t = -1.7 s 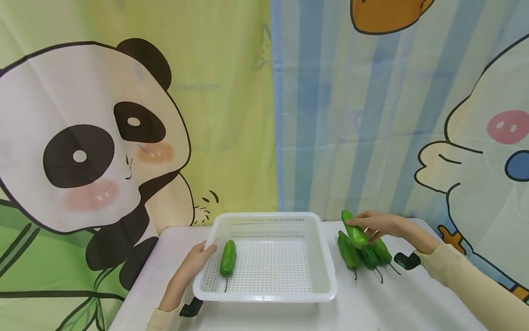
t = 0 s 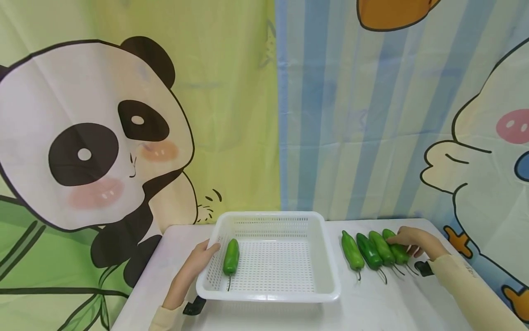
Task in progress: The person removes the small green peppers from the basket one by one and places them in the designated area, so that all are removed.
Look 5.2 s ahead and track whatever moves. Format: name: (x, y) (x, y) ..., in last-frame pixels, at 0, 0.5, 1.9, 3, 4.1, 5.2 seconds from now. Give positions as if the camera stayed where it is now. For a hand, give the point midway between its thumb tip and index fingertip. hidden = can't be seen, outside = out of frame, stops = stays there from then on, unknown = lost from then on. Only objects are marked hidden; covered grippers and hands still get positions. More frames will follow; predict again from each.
right hand: (393, 244) (394, 243) (371, 223) (310, 216) (253, 236) (226, 261)

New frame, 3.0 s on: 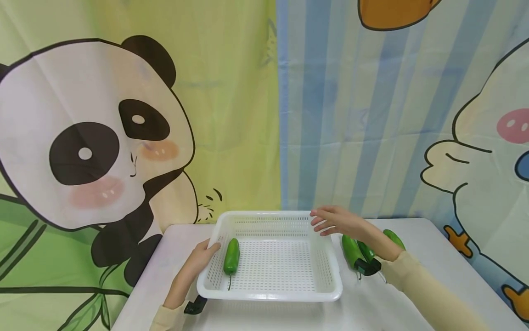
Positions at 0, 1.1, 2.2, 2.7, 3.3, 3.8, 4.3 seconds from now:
small green pepper: (232, 257) (232, 257) (229, 261) (229, 260) (233, 257) (246, 248) (258, 245)
right hand: (311, 216) (254, 236) (226, 260) (227, 261) (230, 259) (242, 250) (254, 246)

